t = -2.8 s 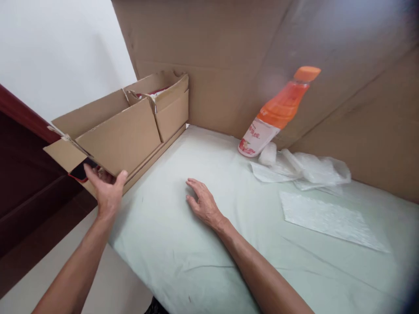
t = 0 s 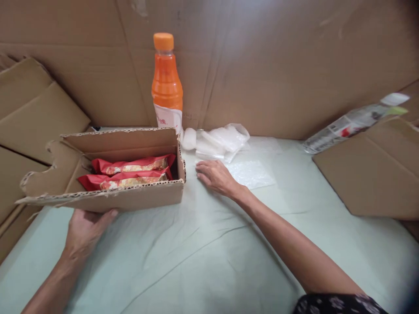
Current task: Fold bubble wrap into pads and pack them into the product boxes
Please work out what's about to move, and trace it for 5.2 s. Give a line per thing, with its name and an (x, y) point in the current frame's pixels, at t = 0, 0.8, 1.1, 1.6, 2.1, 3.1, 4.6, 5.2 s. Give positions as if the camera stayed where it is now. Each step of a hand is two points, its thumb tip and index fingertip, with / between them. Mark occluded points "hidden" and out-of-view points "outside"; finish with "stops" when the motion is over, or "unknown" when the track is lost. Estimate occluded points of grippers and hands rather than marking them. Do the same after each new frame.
cardboard box with red snack packets: (115, 174) (156, 153) (171, 147) (167, 147) stops
bubble wrap strip: (189, 139) (225, 138) (230, 153) (218, 271) (210, 263) (191, 238) (195, 259) (178, 306)
left hand: (117, 208)/(103, 198) (144, 184)/(132, 176) (153, 172)/(142, 161) (200, 276)/(213, 255) (188, 247)/(186, 230) (164, 221)/(166, 221) (122, 261)/(126, 237) outside/(163, 306)
right hand: (197, 175)/(193, 174) (235, 136)/(230, 134) (240, 153)/(235, 152) (220, 258)/(221, 259) (237, 245)/(231, 232) (225, 288)/(207, 288) (260, 267)/(259, 267) outside

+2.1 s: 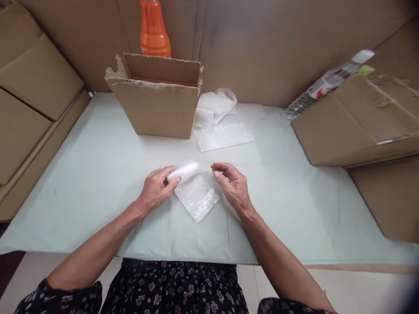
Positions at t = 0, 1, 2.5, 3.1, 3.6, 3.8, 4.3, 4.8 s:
bubble wrap strip: (194, 189) (180, 174) (184, 189) (165, 207) (166, 176) (166, 176) (167, 186) (167, 192)
left hand: (177, 177)/(177, 169) (159, 160)/(161, 163) (128, 187)/(129, 175) (134, 219)/(158, 200) (157, 195)/(158, 176) (151, 200)/(153, 180) (152, 208)/(159, 192) (158, 210)/(164, 193)
right hand: (213, 172)/(211, 167) (203, 201)/(191, 202) (231, 190)/(231, 193) (180, 256)/(172, 243) (182, 222)/(175, 204) (183, 211)/(171, 206) (180, 222)/(171, 212) (181, 214)/(176, 204)

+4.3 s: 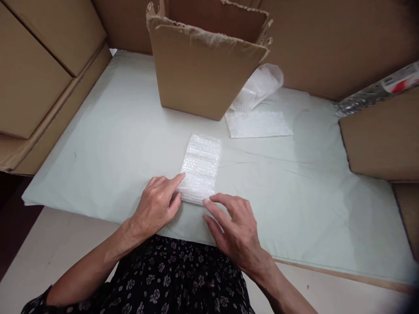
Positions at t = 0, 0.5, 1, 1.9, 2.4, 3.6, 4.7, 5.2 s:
cardboard box with red snack packets: (203, 59) (203, 59) (203, 59) (211, 57) (203, 64) (206, 61) (118, 48) (121, 59)
bubble wrap strip: (200, 170) (198, 176) (191, 185) (244, 156) (214, 40) hidden hidden hidden
left hand: (176, 190)/(185, 175) (182, 192)/(191, 176) (185, 195)/(176, 170) (195, 66)/(211, 8) (189, 77)/(201, 75) (153, 83)/(137, 46) (132, 105)/(108, 77) (127, 101)/(113, 86)
right hand: (206, 209)/(199, 198) (207, 201)/(202, 190) (203, 199)/(197, 189) (256, 159)/(248, 158) (236, 40)/(231, 41) (288, 63)/(279, 66) unknown

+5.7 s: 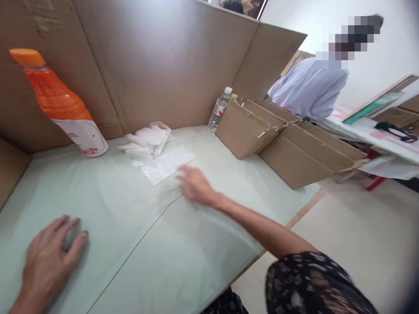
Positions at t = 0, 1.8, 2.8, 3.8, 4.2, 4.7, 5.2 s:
cardboard box with purple-white packs: (245, 129) (58, 174) (64, 155) stops
long bubble wrap strip: (143, 142) (143, 142) (178, 149) (160, 252) (143, 252) (145, 235) (150, 229)
left hand: (83, 232)/(79, 221) (51, 203)/(44, 193) (67, 185)/(39, 182) (161, 263)/(163, 256) (126, 298)/(135, 280) (99, 301)/(103, 276) (141, 287)/(148, 286)
right hand: (181, 187)/(177, 177) (130, 189)/(129, 171) (183, 129)/(183, 139) (152, 185)/(154, 189) (151, 187)/(156, 189) (159, 189)/(156, 174) (155, 183)/(150, 177)

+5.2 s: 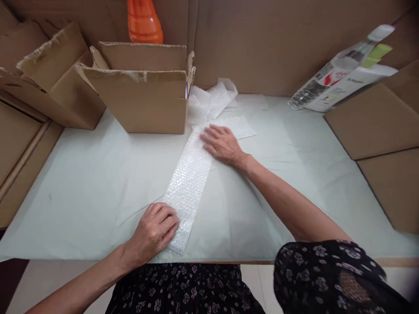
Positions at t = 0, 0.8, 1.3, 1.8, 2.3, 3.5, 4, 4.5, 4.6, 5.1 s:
cardboard box with purple-white packs: (143, 90) (143, 90) (143, 90) (143, 90) (143, 90) (143, 90) (143, 90) (143, 90) (143, 90) (169, 94)
long bubble wrap strip: (189, 185) (223, 192) (206, 194) (194, 198) (197, 195) (131, 4) (143, 74) (146, 68) (146, 68) (166, 86)
left hand: (174, 222)/(179, 224) (157, 191)/(157, 181) (192, 193)/(188, 175) (172, 198)/(172, 180) (166, 196)/(161, 195) (93, 34)/outside (120, 76)/(115, 73) (100, 40)/(103, 48) (87, 94)/(70, 78) (127, 117)/(119, 105)
right hand: (204, 147)/(200, 140) (275, 168)/(291, 151) (217, 201)/(212, 183) (213, 195)/(206, 192) (226, 183)/(229, 183) (184, 16)/(173, 2) (161, 54)/(175, 61) unknown

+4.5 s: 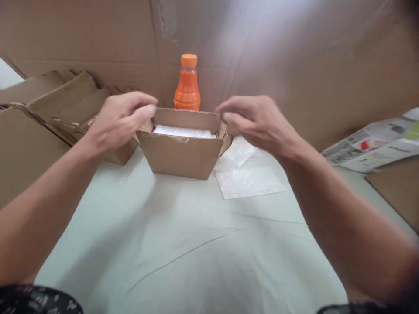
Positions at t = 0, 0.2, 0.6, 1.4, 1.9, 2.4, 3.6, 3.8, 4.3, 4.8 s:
cardboard box with purple-white packs: (183, 146) (183, 146) (203, 159) outside (56, 211) stops
long bubble wrap strip: (183, 133) (183, 133) (198, 146) (32, 178) hidden hidden hidden hidden hidden hidden
cardboard box with white printed carton: hidden hidden hidden hidden hidden hidden (301, 282) (248, 265) (244, 285) (234, 263)
white printed product carton: hidden hidden hidden hidden hidden hidden (279, 252) (238, 238) (247, 265) (225, 260)
left hand: (153, 116)/(153, 118) (131, 151)/(120, 137) (159, 174)/(153, 159) (71, 235)/(30, 225) (138, 270)/(131, 243) (220, 278)/(231, 267) (205, 296)/(199, 249) (183, 279)/(172, 242) (189, 277)/(179, 240) (185, 275)/(176, 245)

